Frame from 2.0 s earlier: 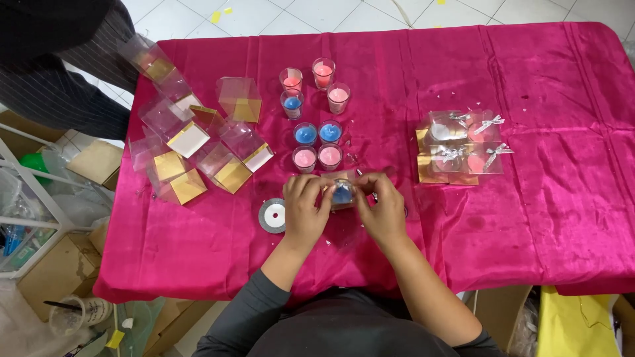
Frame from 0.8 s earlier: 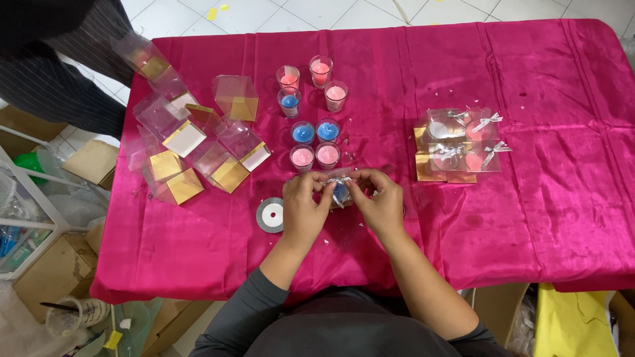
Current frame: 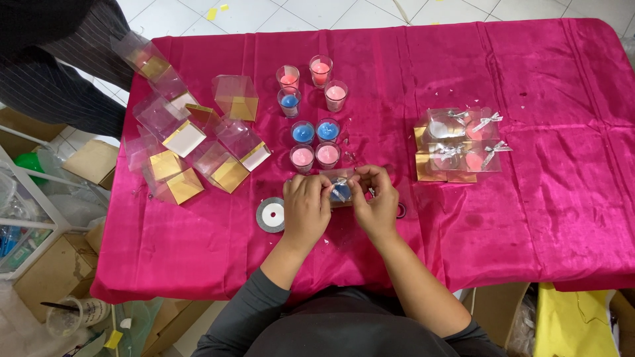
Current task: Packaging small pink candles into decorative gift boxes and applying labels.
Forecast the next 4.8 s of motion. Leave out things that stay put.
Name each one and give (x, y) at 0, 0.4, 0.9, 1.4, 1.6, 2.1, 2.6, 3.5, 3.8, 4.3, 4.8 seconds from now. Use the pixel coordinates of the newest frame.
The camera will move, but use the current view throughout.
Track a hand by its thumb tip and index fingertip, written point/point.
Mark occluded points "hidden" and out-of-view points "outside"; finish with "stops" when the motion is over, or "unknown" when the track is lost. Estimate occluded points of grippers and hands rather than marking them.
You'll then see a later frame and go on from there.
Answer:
clear gift box with blue candle and bow: (339, 189) (340, 189) (347, 183) (393, 136) (397, 129) (406, 128) stops
clear gift box with gold base: (222, 168) (222, 168) (222, 168) (222, 168) (222, 168) (222, 168) (222, 168) (222, 168) (222, 168) (227, 170) (264, 183)
left hand: (331, 187)/(329, 188) (333, 192)/(332, 185) (338, 201)/(326, 171) (385, 153)/(376, 128) (388, 146)/(380, 125) (394, 144)/(389, 123) (386, 153)/(387, 131) (321, 181)/(328, 170) (257, 186)/(260, 171) (241, 191)/(199, 172) (266, 216)/(236, 189)
right hand: (351, 180)/(359, 171) (353, 184)/(360, 175) (352, 209)/(363, 184) (384, 173)/(411, 144) (387, 167)/(420, 137) (385, 170)/(413, 143) (385, 171)/(412, 141) (336, 190)/(334, 170) (285, 200)/(276, 181) (246, 195)/(233, 154) (260, 204)/(268, 153)

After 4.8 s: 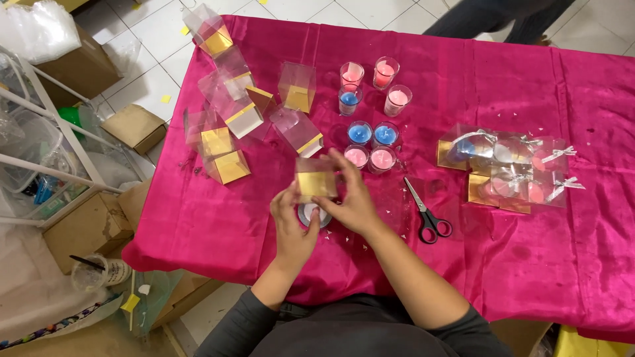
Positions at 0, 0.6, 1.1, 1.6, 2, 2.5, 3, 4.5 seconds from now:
clear gift box with gold base: (316, 179) (380, 202) (383, 207) stops
pink candle in glass: (382, 160) (382, 160) (382, 160) (382, 160) (382, 160) (382, 160) (382, 160) (389, 192)
left hand: (314, 213)/(293, 182) (371, 223)/(376, 197) (370, 225)/(385, 195) (371, 232)/(390, 197) (372, 232)/(371, 198) (375, 239)/(368, 200) (364, 174)/(369, 159) (388, 205)/(388, 182)
right hand: (313, 200)/(331, 151) (378, 221)/(387, 191) (395, 232)/(391, 191) (397, 231)/(402, 194) (397, 230)/(416, 202) (408, 220)/(407, 192) (403, 173)/(406, 152) (405, 190)/(405, 179)

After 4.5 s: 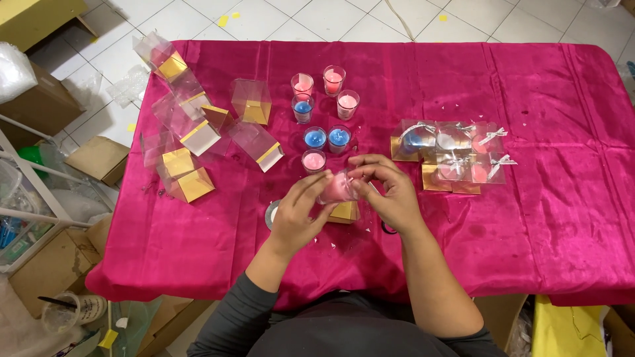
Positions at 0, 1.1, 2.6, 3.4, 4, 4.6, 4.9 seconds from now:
pink candle in glass: (337, 187) (344, 187) (345, 204) (355, 173) (357, 179) (345, 192) (344, 196)
left hand: (338, 200)/(333, 177) (346, 216)/(327, 171) (319, 211)/(332, 202) (318, 193)/(325, 193) (345, 239)/(340, 172) (343, 221)/(342, 175) (345, 222)/(344, 177)
right hand: (351, 184)/(350, 173) (345, 204)/(353, 161) (346, 219)/(347, 177) (349, 189)/(348, 153) (348, 191)/(348, 160) (351, 206)/(349, 178) (354, 205)/(351, 187)

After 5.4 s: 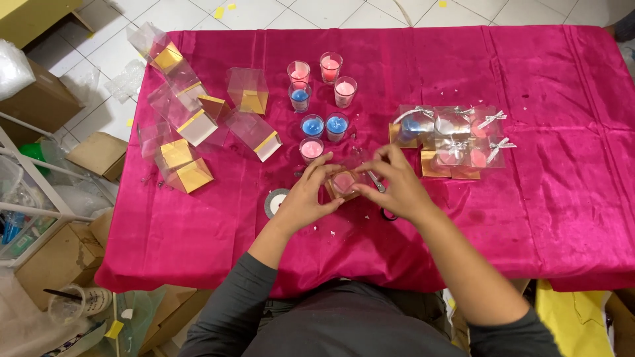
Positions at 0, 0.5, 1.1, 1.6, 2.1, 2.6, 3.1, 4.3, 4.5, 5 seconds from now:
spool of silver ribbon: (278, 203) (278, 203) (278, 203) (278, 203) (278, 203) (278, 203) (279, 206) (315, 199) (313, 199) (305, 198)
left hand: (343, 206)/(342, 169) (341, 206)/(335, 181) (327, 194)/(343, 175) (333, 180)/(346, 174) (345, 193)/(349, 178) (301, 192)/(304, 173) (287, 227)/(286, 187) (311, 203)/(310, 193) (309, 202)/(307, 190) (305, 204)/(309, 186)
right hand: (357, 188)/(359, 171) (357, 188)/(365, 175) (341, 219)/(355, 165) (355, 197)/(358, 168) (354, 194)/(352, 176) (357, 196)/(367, 172) (308, 234)/(302, 212) (335, 211)/(333, 203) (337, 211)/(336, 207) (351, 210)/(348, 214)

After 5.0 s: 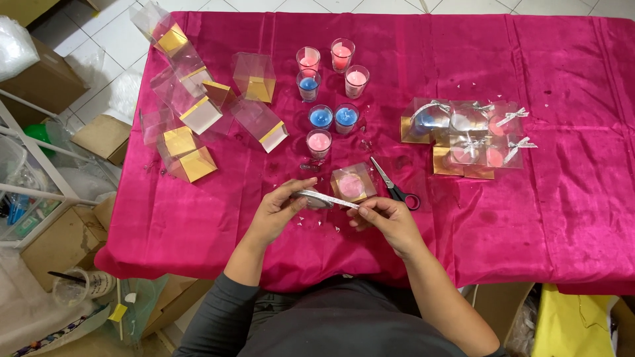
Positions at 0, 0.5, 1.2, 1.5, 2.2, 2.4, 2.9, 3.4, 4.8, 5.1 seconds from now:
spool of silver ribbon: (314, 198) (308, 203) (324, 207) (328, 209) (329, 210) (330, 212) (337, 204) (333, 216) (318, 207) (320, 207)
left hand: (312, 201)/(317, 183) (310, 209)/(320, 199) (330, 213)/(335, 207) (329, 211)/(333, 205) (329, 212)/(334, 207) (331, 215)/(335, 210) (340, 206)/(341, 201) (338, 219)/(346, 209) (337, 214)/(335, 206) (336, 216)/(335, 208)
right hand: (360, 209)/(356, 211) (370, 215)/(369, 217) (354, 211)/(354, 200) (348, 226)/(345, 216) (362, 217)/(355, 211) (364, 212)/(353, 207) (350, 211)/(350, 202) (340, 222)/(343, 216) (342, 214)/(343, 211) (346, 215)/(347, 216)

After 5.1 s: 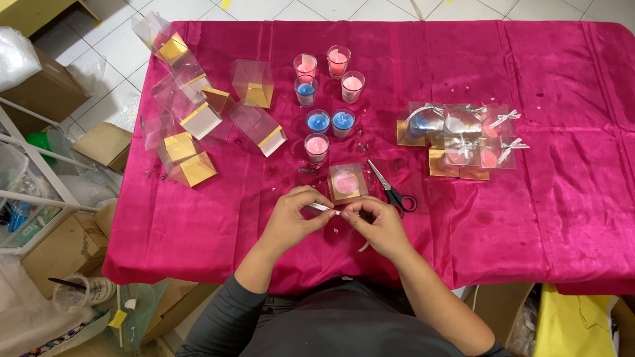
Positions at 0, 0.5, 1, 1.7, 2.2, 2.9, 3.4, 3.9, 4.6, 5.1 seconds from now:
spool of silver ribbon: (316, 207) (306, 205) (296, 200) (289, 201) (307, 208) (325, 211) (318, 202) (312, 198) (315, 199) (297, 183)
left hand: (333, 217)/(331, 209) (322, 211)/(325, 204) (307, 203)/(310, 193) (298, 202)/(302, 195) (311, 211)/(313, 210) (335, 218)/(341, 206) (331, 203)/(322, 199) (329, 204)/(315, 196) (331, 207)/(321, 198) (315, 190)/(297, 174)
right hand: (343, 216)/(344, 217) (358, 216)/(359, 216) (380, 204)/(381, 202) (382, 216)/(383, 215) (391, 207)/(384, 200) (333, 222)/(337, 216) (332, 217)/(335, 211) (331, 218)/(330, 213) (334, 222)/(331, 215) (346, 222)/(342, 219)

